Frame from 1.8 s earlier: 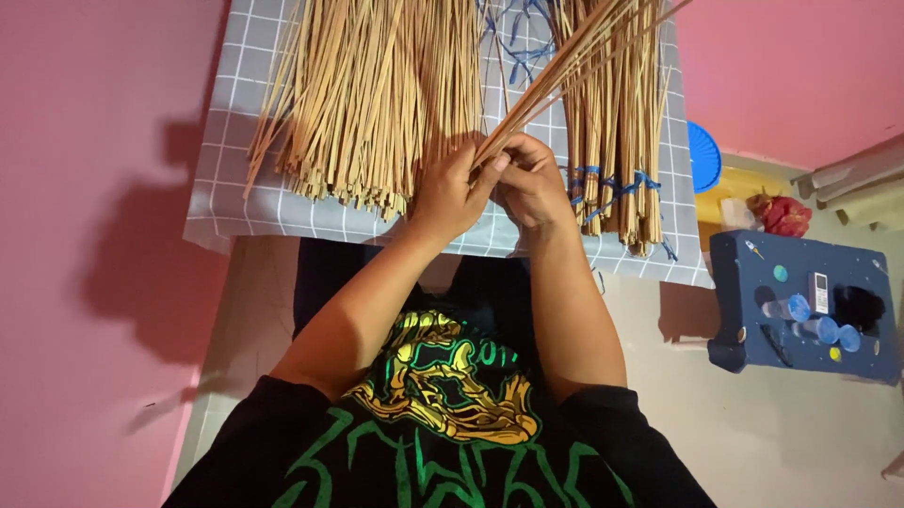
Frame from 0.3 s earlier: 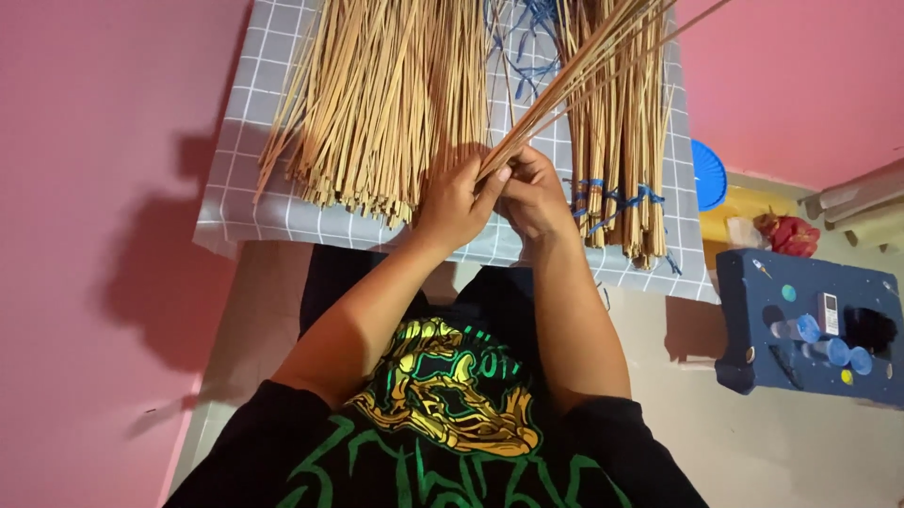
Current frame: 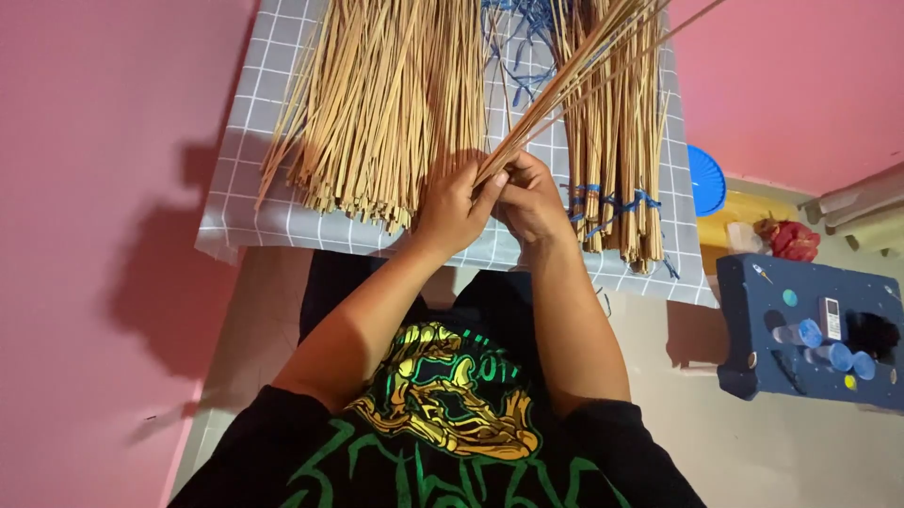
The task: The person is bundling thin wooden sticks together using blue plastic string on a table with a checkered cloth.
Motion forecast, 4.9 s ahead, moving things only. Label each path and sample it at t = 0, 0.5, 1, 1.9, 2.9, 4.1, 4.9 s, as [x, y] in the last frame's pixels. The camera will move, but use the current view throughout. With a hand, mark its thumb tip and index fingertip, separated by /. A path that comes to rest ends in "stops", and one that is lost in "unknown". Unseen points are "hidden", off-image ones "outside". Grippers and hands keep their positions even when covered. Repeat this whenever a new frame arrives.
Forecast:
bundle of thin wooden sticks: [557, 90] [553, 94] [507, 81] [470, 75] [538, 89] [649, 100] [577, 130]
left hand: [503, 175]/[493, 188] [506, 173]/[495, 185] [491, 167]/[485, 171] [467, 170]/[468, 179] [504, 188]/[482, 192] [516, 222]/[511, 191] [505, 222]/[516, 211]
right hand: [480, 187]/[486, 165] [480, 187]/[490, 169] [479, 182]/[483, 168] [465, 183]/[476, 183] [498, 179]/[497, 177] [574, 141]/[541, 156] [525, 155]/[518, 163]

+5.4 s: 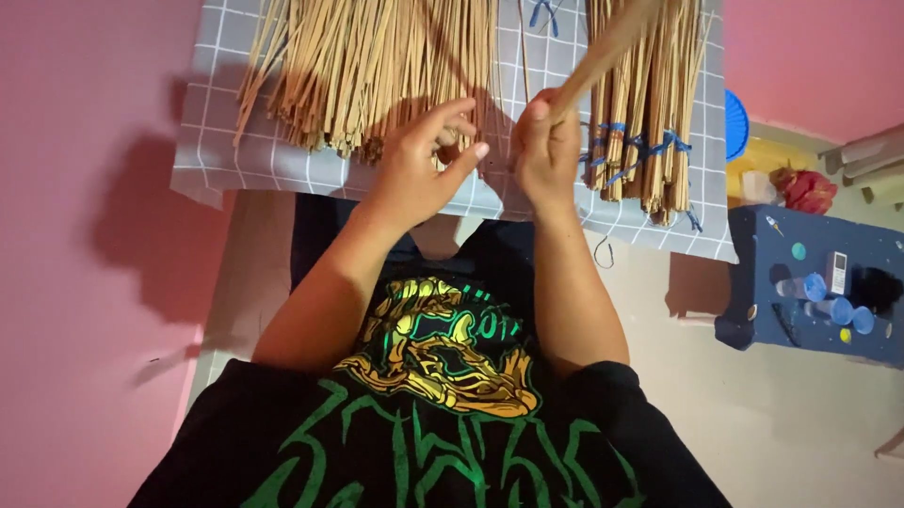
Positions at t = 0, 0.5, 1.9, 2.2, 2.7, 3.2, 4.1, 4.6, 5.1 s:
bundle of thin wooden sticks: [593, 63] [592, 31] [575, 9] [579, 1] outside outside outside outside outside
thin wooden stick: [524, 49] [524, 49] [524, 49] [524, 49] [524, 49] [524, 49] [524, 49] [557, 49] outside
left hand: [485, 153]/[477, 104] [510, 177]/[518, 154] [510, 185]/[503, 178] [521, 144]/[506, 117] [540, 103]/[541, 101] [538, 90]/[541, 105] [376, 66]/[397, 108] [412, 76]/[411, 110] [447, 99]/[440, 119]
right hand: [545, 107]/[533, 126] [538, 99]/[519, 116] [526, 101]/[512, 122] [529, 102]/[515, 119] [508, 117]/[490, 100] [491, 129]/[467, 128] [535, 84]/[542, 89] [565, 125]/[572, 133] [787, 183]/[792, 149]

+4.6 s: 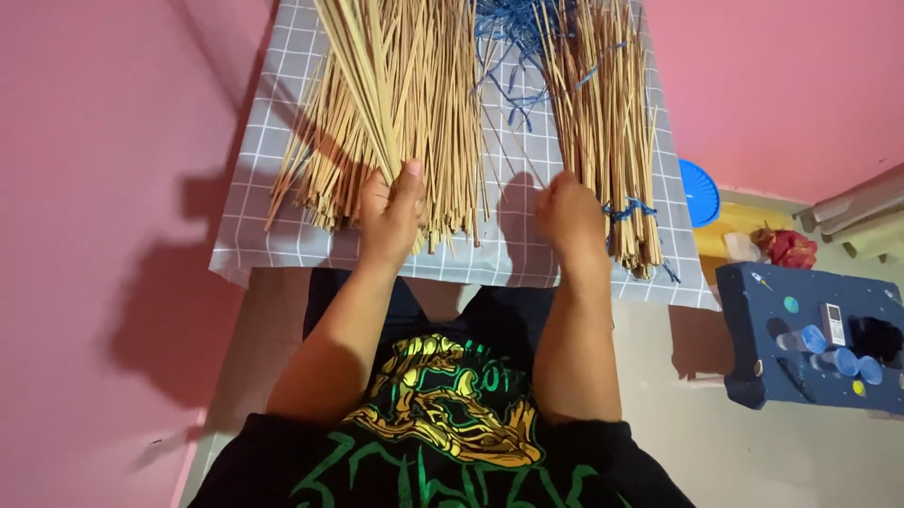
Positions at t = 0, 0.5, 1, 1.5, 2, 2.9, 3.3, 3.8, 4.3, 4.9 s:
bundle of thin wooden sticks: [370, 99] [397, 106] [316, 118] [330, 105] [391, 100] [361, 105] [390, 106] [398, 111] [400, 115] [401, 121]
thin wooden stick: [520, 141] [729, 110] hidden hidden hidden hidden hidden hidden hidden hidden
pale wooden stick: hidden hidden hidden hidden [505, 99] [502, 125] [512, 112] [533, 111] [587, 102] [669, 88]
left hand: [413, 164]/[413, 190] [441, 180]/[436, 195] [387, 164]/[411, 172] [379, 162]/[399, 202] [429, 165]/[427, 201] [407, 159]/[429, 183] [437, 174]/[437, 215] [444, 181]/[436, 208] [450, 181]/[421, 217] [452, 182]/[429, 213]
right hand: [541, 197]/[549, 203] [714, 229]/[712, 203] [465, 185]/[471, 186] [481, 174]/[484, 179] [527, 197]/[528, 172] [486, 223]/[486, 217] [492, 234]/[500, 211] [527, 215]/[537, 196] [692, 197]/[690, 205] [686, 159]/[680, 166]

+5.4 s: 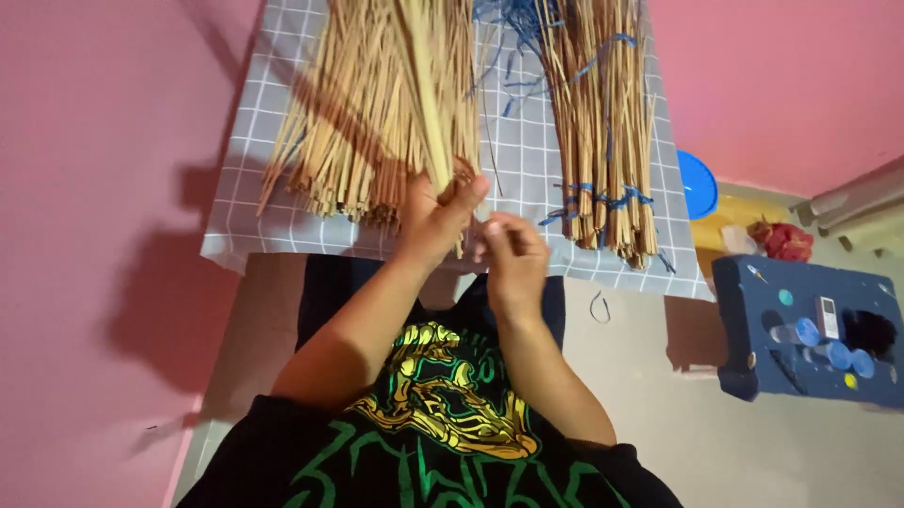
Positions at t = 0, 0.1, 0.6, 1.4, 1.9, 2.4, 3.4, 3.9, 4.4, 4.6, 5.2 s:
bundle of thin wooden sticks: [428, 106] [442, 99] [627, 124] [668, 128] [385, 81] [406, 82] [309, 76] [381, 77] [527, 102] [525, 101] [649, 107]
left hand: [480, 174]/[472, 182] [473, 164]/[470, 184] [512, 196]/[509, 199] [522, 238]/[527, 220] [402, 174]/[409, 198] [419, 171]/[423, 204] [347, 164]/[366, 186] [404, 162]/[417, 176] [502, 193]/[500, 208] [505, 196]/[509, 202] [518, 244]/[512, 189]
right hand: [497, 222]/[500, 219] [473, 227]/[475, 220] [511, 189]/[536, 147] [576, 167]/[579, 156] [437, 166]/[448, 171] [490, 167]/[489, 170] [386, 128]/[393, 142] [471, 163]/[474, 153] [494, 211]/[495, 216] [501, 225]/[512, 214] [546, 156]/[541, 184]

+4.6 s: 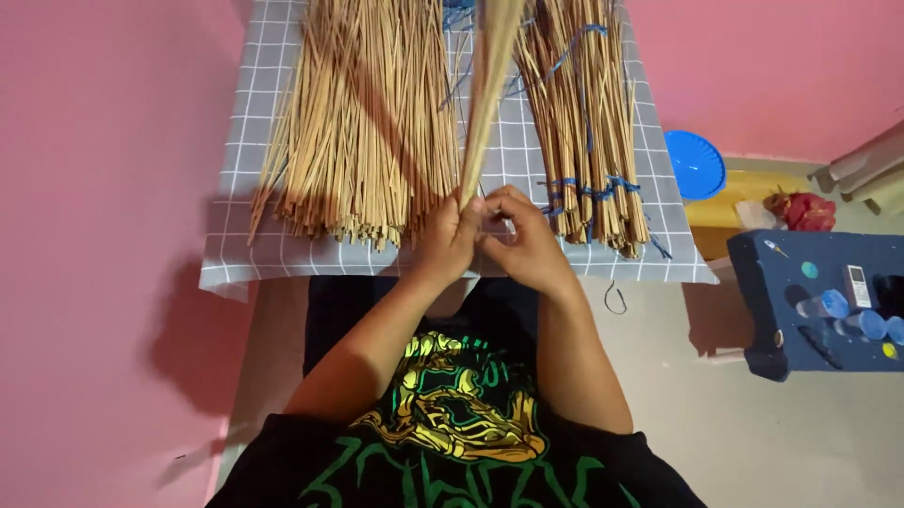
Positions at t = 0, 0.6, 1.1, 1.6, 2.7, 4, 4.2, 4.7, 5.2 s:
bundle of thin wooden sticks: [484, 106] [605, 97] [605, 113] [605, 129] [264, 226] [282, 243] [281, 222] [275, 172] [279, 163]
piece of blue plastic string: [576, 37] [576, 37] [576, 37] [576, 37] [576, 37] [576, 37] [576, 37] [578, 23] outside
left hand: [477, 201]/[485, 206] [496, 247]/[483, 193] [486, 246]/[488, 253] [470, 261]/[474, 233] [350, 194]/[367, 251] [449, 236]/[439, 224] [449, 208]/[428, 211] [393, 156]/[373, 159] [408, 136]/[388, 154]
right hand: [477, 230]/[485, 218] [510, 158]/[510, 185] [517, 182]/[509, 184] [495, 212]/[476, 217] [491, 224]/[462, 230] [473, 225]/[475, 220] [468, 195]/[471, 187] [556, 67]/[546, 59] outside

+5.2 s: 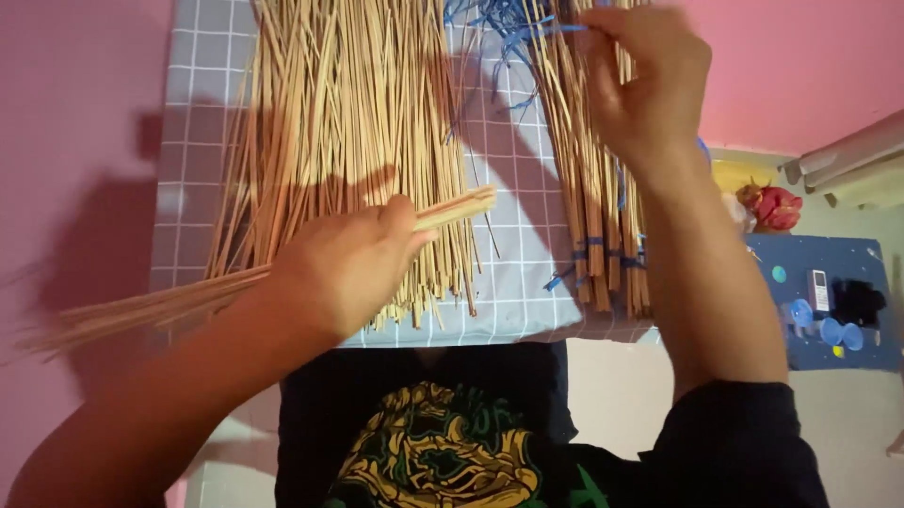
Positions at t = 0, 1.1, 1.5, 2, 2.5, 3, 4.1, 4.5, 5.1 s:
bundle of thin wooden sticks: [254, 282] [305, 441] [328, 461] [310, 411] [355, 436] [420, 499] [296, 410] [328, 363] [574, 298]
piece of blue plastic string: [562, 28] [528, 439] [568, 489] [522, 446] [497, 404] [508, 447] [482, 435] [508, 485] [531, 413]
left hand: [431, 237]/[400, 248] [487, 405]/[525, 357] [519, 452]/[504, 423] [477, 406]/[505, 364] [500, 431]/[498, 404] [511, 416]/[495, 464] [487, 420]/[488, 409] [519, 491]/[511, 466] [562, 432]/[572, 421]
right hand: [587, 25]/[576, 23] [581, 420]/[567, 411] [526, 410]/[520, 393] [538, 425]/[531, 411] [507, 365]/[502, 360] [526, 453]/[531, 441] [496, 417]/[496, 416] [504, 475]/[503, 465] [551, 382]/[554, 377]

